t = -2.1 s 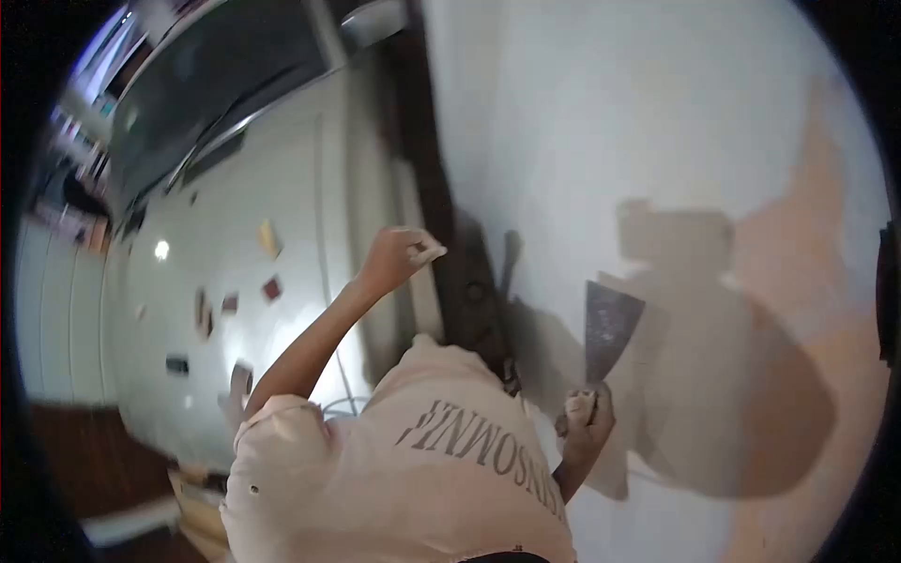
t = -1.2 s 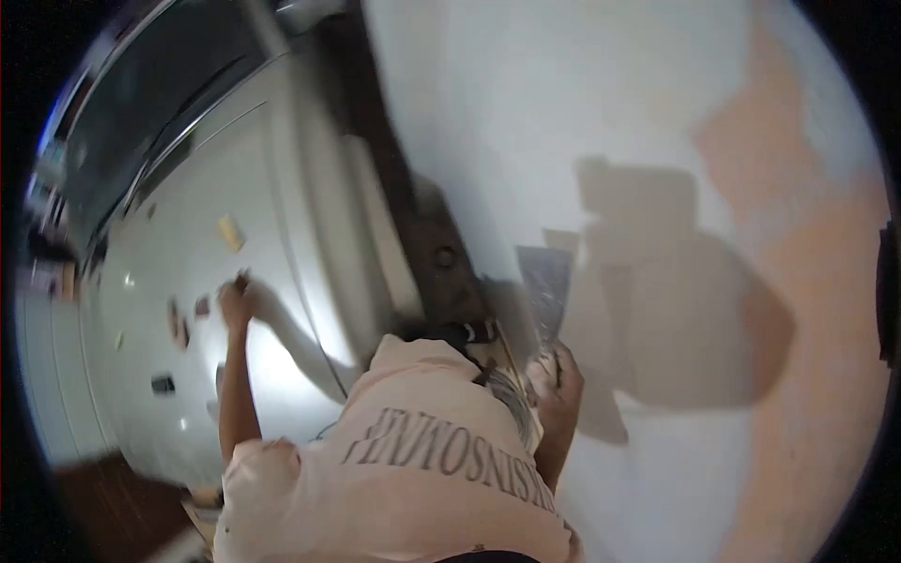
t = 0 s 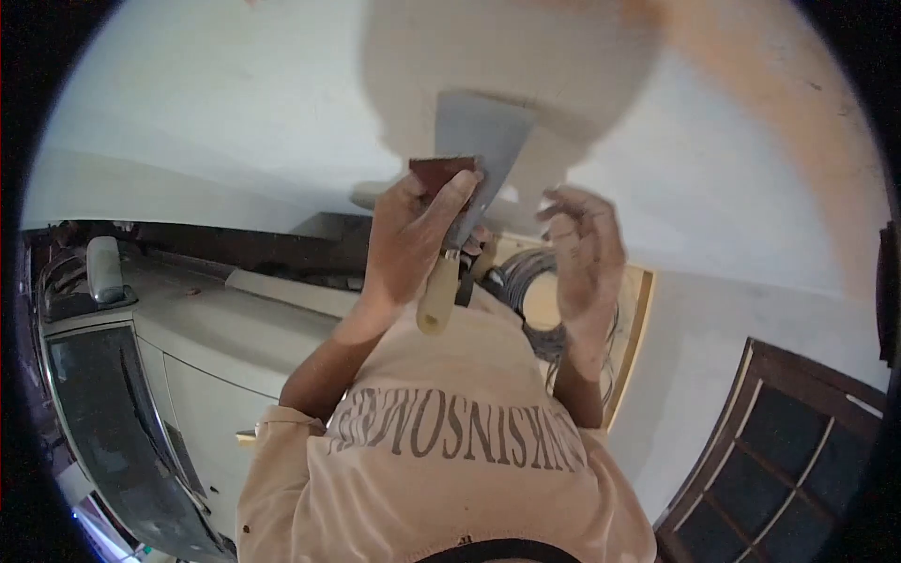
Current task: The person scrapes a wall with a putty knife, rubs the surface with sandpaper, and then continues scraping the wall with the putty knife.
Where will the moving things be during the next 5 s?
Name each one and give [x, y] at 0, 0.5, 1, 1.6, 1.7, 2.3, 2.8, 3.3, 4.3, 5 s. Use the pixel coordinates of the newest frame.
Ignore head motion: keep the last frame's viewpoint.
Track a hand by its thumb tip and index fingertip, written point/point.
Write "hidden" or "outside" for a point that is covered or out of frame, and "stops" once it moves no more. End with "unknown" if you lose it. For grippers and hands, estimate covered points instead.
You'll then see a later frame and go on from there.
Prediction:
metal putty knife with pale handle: [466, 208] [428, 212] [400, 229] [396, 257] [402, 257] [406, 262] [401, 260] [397, 247] [354, 248] [365, 191]
folded dark red sandpaper: [441, 173] [421, 221] [538, 210] [499, 229] [500, 229] hidden hidden hidden hidden hidden
left hand: [462, 174]/[477, 182] [436, 234]/[437, 213] [394, 246]/[412, 222] [383, 237]/[418, 252] [387, 233]/[421, 251] [415, 269]/[423, 234] [410, 266]/[416, 239] [409, 254]/[413, 224] [361, 249]/[387, 238] [362, 254]/[376, 242]
right hand: [556, 219]/[559, 194] [422, 229]/[421, 209] [553, 212]/[559, 189] [503, 244]/[503, 217] [504, 247]/[505, 217] [420, 270]/[416, 215] [398, 278]/[380, 222] [392, 258]/[381, 204] [335, 265]/[313, 202] [325, 257]/[307, 201]

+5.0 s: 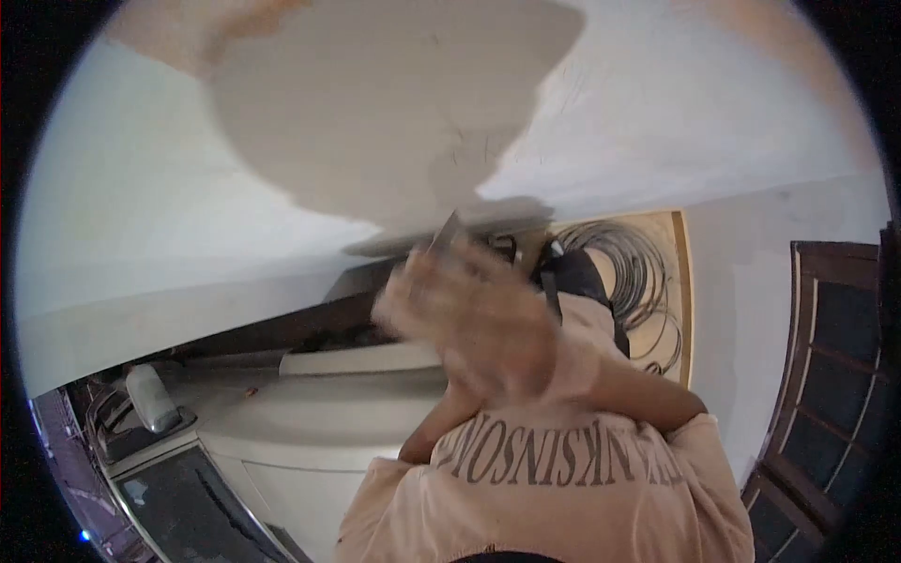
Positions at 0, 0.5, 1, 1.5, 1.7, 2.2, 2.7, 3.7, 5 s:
metal putty knife with pale handle: [448, 236] [444, 295] [441, 237] [443, 298] [447, 297] [459, 228] [440, 304] [448, 311] [437, 297]
left hand: [473, 306]/[479, 287] [468, 293]/[474, 276] [460, 303]/[471, 276] [477, 297]/[479, 276] [469, 305]/[475, 274] [436, 324]/[446, 281] [474, 304]/[476, 280] [487, 279]/[480, 255] [464, 289]/[444, 270]
right hand: [455, 329]/[422, 273] [464, 315]/[431, 273] [448, 346]/[409, 297] [474, 285]/[446, 224] [491, 285]/[451, 233] [464, 321]/[429, 272] [461, 322]/[426, 284] [456, 316]/[421, 268] [443, 325]/[399, 284]

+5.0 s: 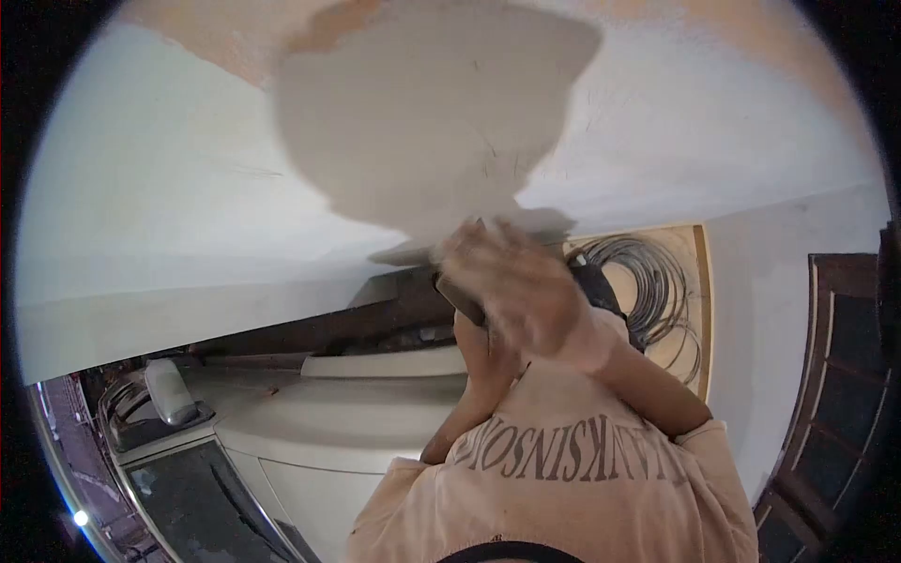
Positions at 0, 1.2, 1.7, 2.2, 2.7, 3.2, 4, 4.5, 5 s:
metal putty knife with pale handle: [466, 305] [478, 239] [471, 303] [469, 246] [464, 305] [462, 313] [468, 298] [462, 244] [457, 312]
left hand: [492, 298]/[473, 279] [493, 299]/[478, 276] [505, 295]/[497, 262] [499, 312]/[493, 294] [506, 311]/[489, 282] [502, 296]/[497, 271] [507, 308]/[488, 285] [476, 316]/[479, 292] [474, 320]/[457, 294]
right hand: [474, 331]/[435, 291] [483, 321]/[451, 274] [486, 309]/[451, 266] [471, 329]/[431, 292] [476, 316]/[442, 275] [476, 318]/[440, 273] [476, 317]/[443, 274] [471, 328]/[439, 279] [474, 303]/[441, 258]

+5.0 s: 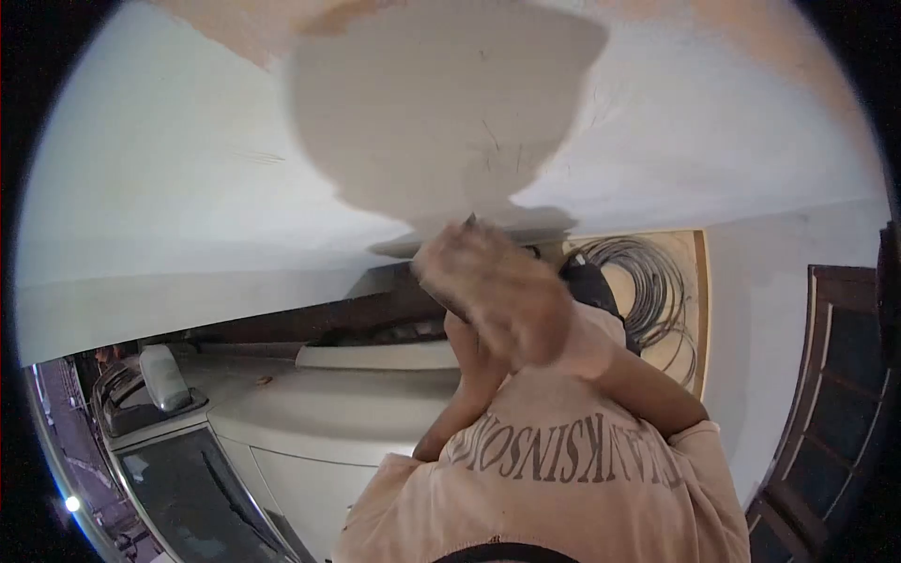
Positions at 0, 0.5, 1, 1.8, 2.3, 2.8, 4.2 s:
metal putty knife with pale handle: [453, 304] [461, 298] [465, 235] [580, 264] [719, 313] [734, 298] [708, 292]
folded dark red sandpaper: hidden hidden hidden [681, 193] [755, 210] [758, 211] [753, 221]
left hand: [470, 313]/[454, 286] [510, 301]/[484, 267] [521, 313]/[491, 291] [603, 249]/[624, 260] [745, 327]/[749, 333] [755, 309]/[755, 331] [726, 301]/[726, 309]
right hand: [470, 293]/[439, 246] [470, 312]/[431, 273] [469, 324]/[426, 286] [702, 200]/[685, 172] [770, 241]/[761, 200] stops

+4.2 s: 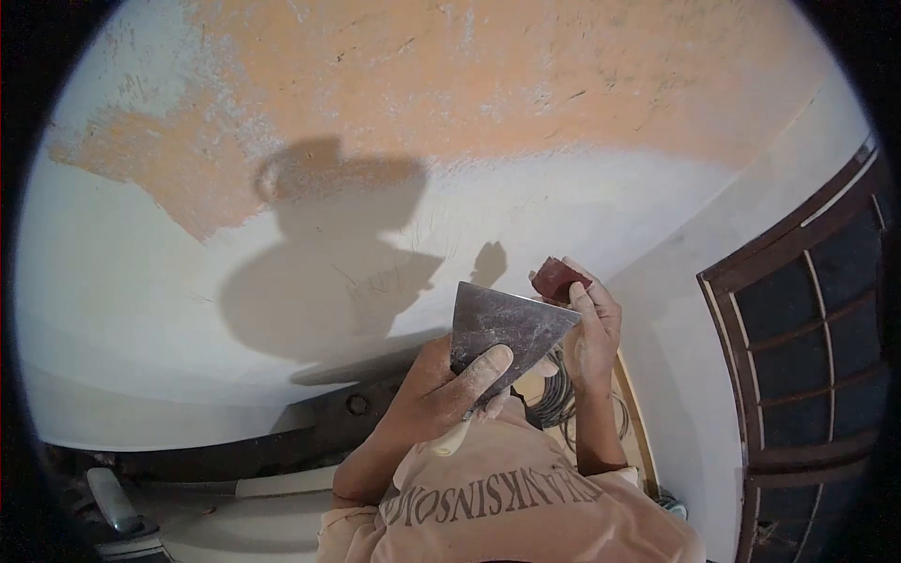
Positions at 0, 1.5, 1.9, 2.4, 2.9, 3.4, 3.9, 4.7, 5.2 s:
metal putty knife with pale handle: [493, 349] [437, 381] [427, 380] [431, 330] [428, 380] [416, 391] [417, 396] [415, 327] [416, 387]
left hand: [504, 349]/[521, 355] [467, 386]/[449, 353] [462, 388]/[452, 363] [459, 384]/[448, 362] [462, 383]/[451, 361] [454, 386]/[441, 363] [453, 396]/[437, 371] [450, 388]/[436, 365] [454, 390]/[450, 375]
right hand: [581, 282]/[562, 260] [446, 384]/[422, 352] [434, 381]/[406, 342] [436, 382]/[412, 359] [441, 385]/[410, 344] [423, 405]/[388, 376] [427, 391]/[394, 356] [417, 409]/[382, 372] [420, 389]/[383, 359]

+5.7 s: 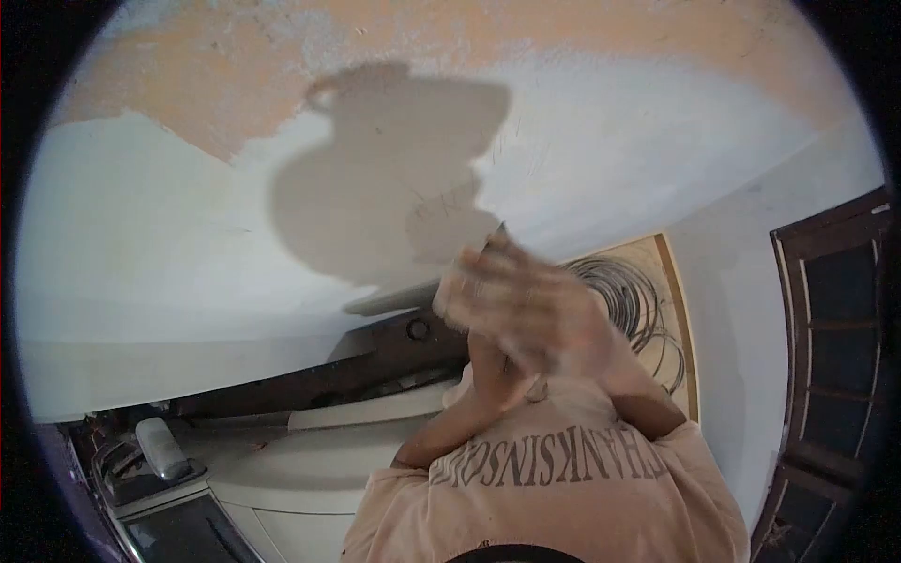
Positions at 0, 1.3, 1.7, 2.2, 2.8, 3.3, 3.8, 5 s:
metal putty knife with pale handle: [497, 238] [501, 303] [502, 305] [498, 329] [503, 314] [513, 328] [503, 326] [503, 324]
left hand: [534, 320]/[527, 298] [543, 317]/[522, 286] [533, 321]/[516, 290] [538, 323]/[526, 294] [547, 299]/[532, 273] [545, 313]/[536, 280] [538, 309]/[523, 281] [534, 318]/[524, 292]
right hand: [501, 318]/[466, 273] [507, 313]/[470, 270] [507, 313]/[474, 266] [505, 308]/[474, 266] [503, 299]/[473, 270] [508, 306]/[472, 267] [497, 324]/[454, 286] [500, 300]/[456, 277]

